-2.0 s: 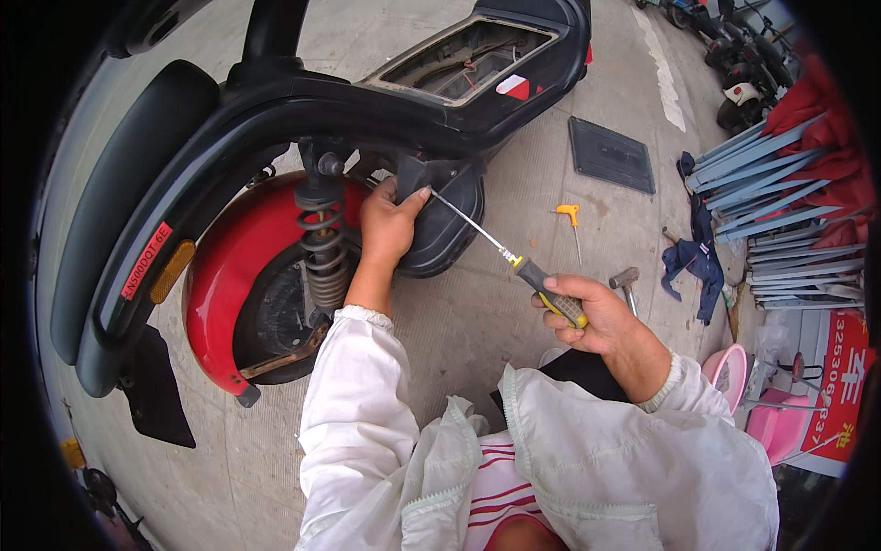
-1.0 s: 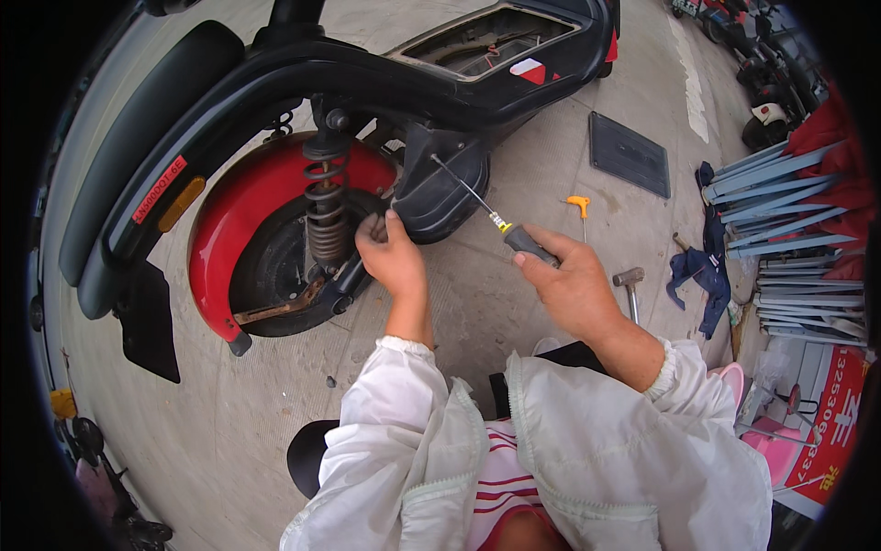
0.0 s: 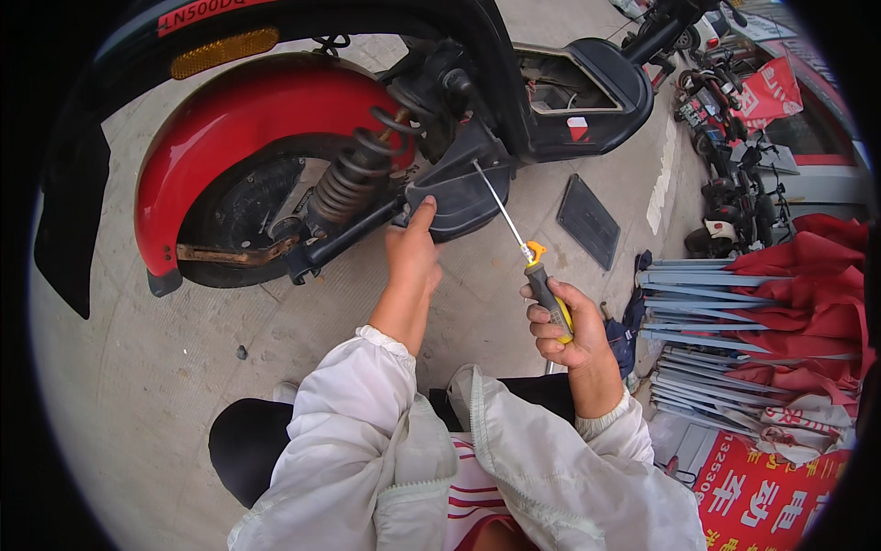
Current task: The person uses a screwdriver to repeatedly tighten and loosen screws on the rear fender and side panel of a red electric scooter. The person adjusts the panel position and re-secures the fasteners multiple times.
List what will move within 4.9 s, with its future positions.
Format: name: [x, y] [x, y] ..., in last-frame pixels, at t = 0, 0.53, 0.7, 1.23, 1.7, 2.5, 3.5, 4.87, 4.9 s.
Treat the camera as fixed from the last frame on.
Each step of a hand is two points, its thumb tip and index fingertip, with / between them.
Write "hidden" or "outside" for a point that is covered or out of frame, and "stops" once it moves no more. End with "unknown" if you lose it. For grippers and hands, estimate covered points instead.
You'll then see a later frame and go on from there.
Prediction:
grey and yellow screwdriver: [533, 267] [536, 265] [543, 265] [538, 262] [519, 261] [524, 258] [521, 263] [511, 267] [514, 265]
black plastic side panel: [464, 183] [466, 181] [469, 180] [459, 182] [451, 177] stops
left hand: [433, 198]/[426, 200] [436, 196]/[440, 207] [438, 195]/[440, 206] [429, 194]/[428, 199] [420, 192]/[417, 190] [415, 191]/[412, 189] stops
right hand: [556, 284]/[531, 292] [565, 297]/[553, 287] [566, 304]/[566, 292] [565, 299]/[554, 301] [541, 300]/[535, 298] [554, 291]/[537, 295] [550, 291]/[533, 299] [528, 294]/[514, 301] [531, 295]/[516, 301]

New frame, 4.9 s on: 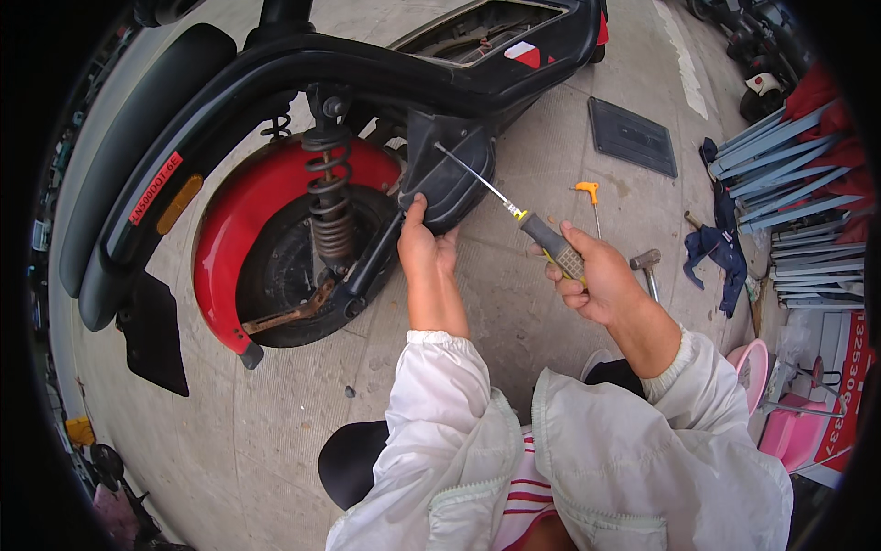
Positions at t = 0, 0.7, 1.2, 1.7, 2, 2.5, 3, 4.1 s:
black plastic side panel: [445, 165] [444, 164] [449, 162] [466, 159] [459, 161] [454, 167] stops
left hand: [419, 195]/[420, 192] [421, 194]/[426, 192] [417, 194]/[386, 207] [454, 118]/[404, 112] [445, 116]/[409, 118] [443, 115]/[415, 105] [430, 144]/[431, 142] [432, 145]/[429, 141]
right hand: [554, 239]/[546, 251] [558, 241]/[566, 227] [558, 239]/[562, 224] [555, 241]/[558, 224] [554, 239]/[556, 221] stops

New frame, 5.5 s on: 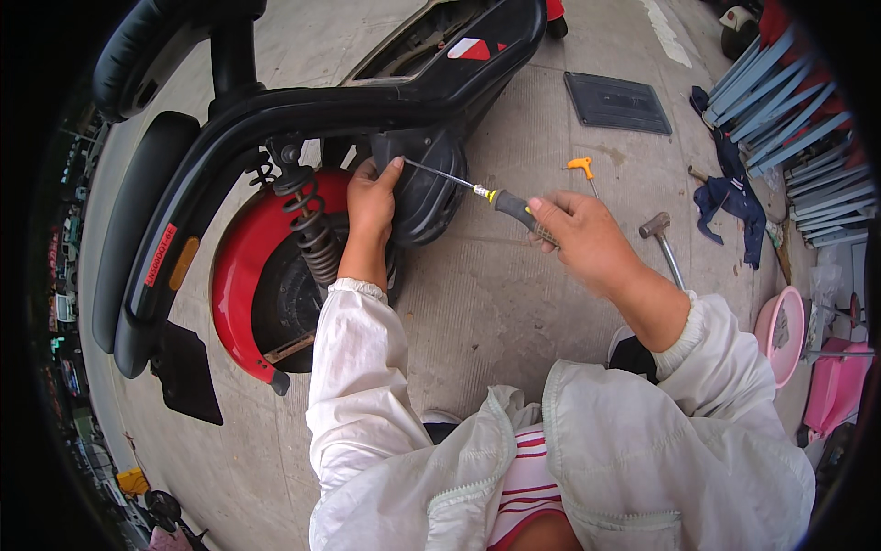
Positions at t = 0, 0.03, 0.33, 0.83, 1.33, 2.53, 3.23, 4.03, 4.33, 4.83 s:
grey and yellow screwdriver: [496, 197] [495, 197] [495, 197] [495, 199] [500, 196] [492, 188] [551, 154] hidden hidden [545, 211]
black plastic side panel: [420, 178] [419, 178] [419, 178] [421, 178] [421, 173] [418, 169] [372, 192] hidden hidden [382, 157]
left hand: [399, 158]/[399, 154] [399, 158]/[399, 154] [398, 158]/[399, 155] [398, 158]/[400, 154] [426, 191]/[377, 157] [407, 229]/[421, 179] [381, 237]/[388, 191] [397, 207]/[382, 189] [405, 205]/[388, 186] [405, 217]/[406, 183]
right hand: [528, 206]/[531, 215] [529, 203]/[530, 216] [530, 201]/[529, 221] [537, 199]/[528, 223] [540, 190]/[531, 221] [519, 195]/[517, 207] [538, 154]/[534, 178] [553, 198]/[540, 180] [552, 192]/[540, 175] [532, 215]/[549, 224]

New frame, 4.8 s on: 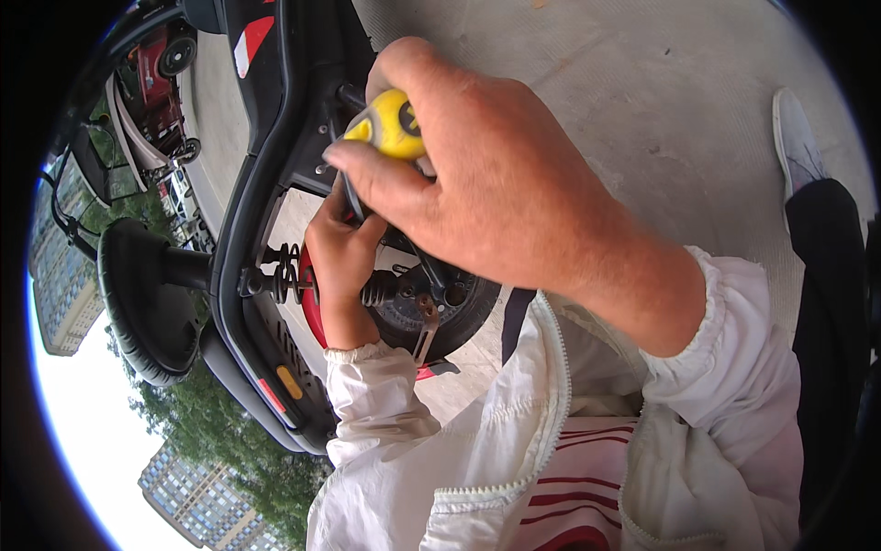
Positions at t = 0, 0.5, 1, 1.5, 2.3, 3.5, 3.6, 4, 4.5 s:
grey and yellow screwdriver: [372, 131] [336, 170] [387, 108] [392, 40] hidden hidden hidden hidden hidden
black plastic side panel: [330, 168] [355, 142] [343, 169] [363, 168] stops
left hand: [376, 207]/[353, 175] [405, 191]/[356, 153] [460, 254]/[402, 209] [458, 382]/[454, 366] [419, 310]/[418, 320] unknown
right hand: [352, 169]/[411, 121] [361, 148]/[442, 130] [408, 40]/[456, 44] [383, 10]/outside unknown

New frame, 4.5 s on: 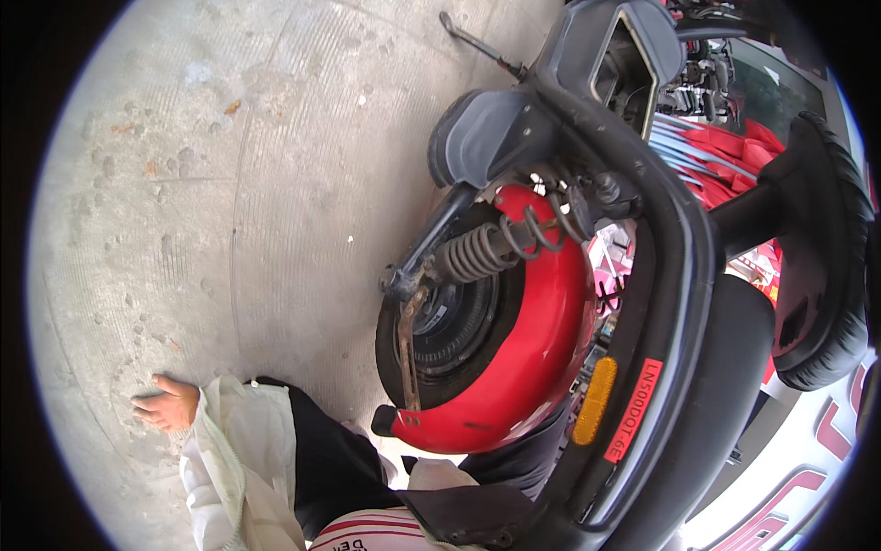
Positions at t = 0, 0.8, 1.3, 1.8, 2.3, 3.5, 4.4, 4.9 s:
grey and yellow screwdriver: hidden [628, 288] [625, 275] [622, 260] [617, 243] [626, 250] [621, 254] [618, 257]
black plastic side panel: [579, 234] [579, 234] [579, 234] [579, 234] [579, 234] [553, 246] [571, 252] hidden
right hand: [606, 298]/[608, 287] [610, 298]/[610, 287] [606, 294]/[606, 282] [613, 271]/[613, 257] [620, 263]/[628, 249] [633, 259]/[619, 247] [622, 248]/[621, 242] [620, 264]/[608, 256]

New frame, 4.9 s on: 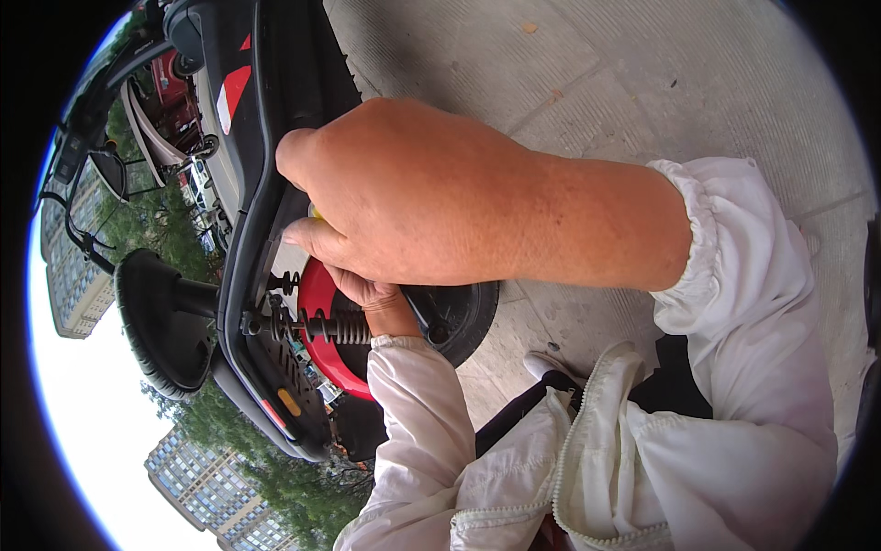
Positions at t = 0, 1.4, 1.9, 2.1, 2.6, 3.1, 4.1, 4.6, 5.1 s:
grey and yellow screwdriver: [314, 212] [313, 233] [315, 239] [313, 253] [316, 241] [299, 269] [313, 264] [323, 265] [325, 262]
left hand: [316, 252]/[336, 208] [329, 239]/[356, 210] [341, 226]/[362, 210] [344, 227]/[362, 212] [313, 224]/[322, 214] [309, 224]/[314, 206] [311, 221]/[317, 207] [313, 217]/[307, 217] [312, 218]/[308, 218]
right hand: [310, 243]/[354, 199] [352, 240]/[373, 196] [361, 243]/[357, 194] [378, 265]/[365, 239] [357, 244]/[362, 192] [348, 273]/[338, 226] [375, 278]/[358, 232] [385, 281]/[377, 245] [400, 274]/[362, 228]

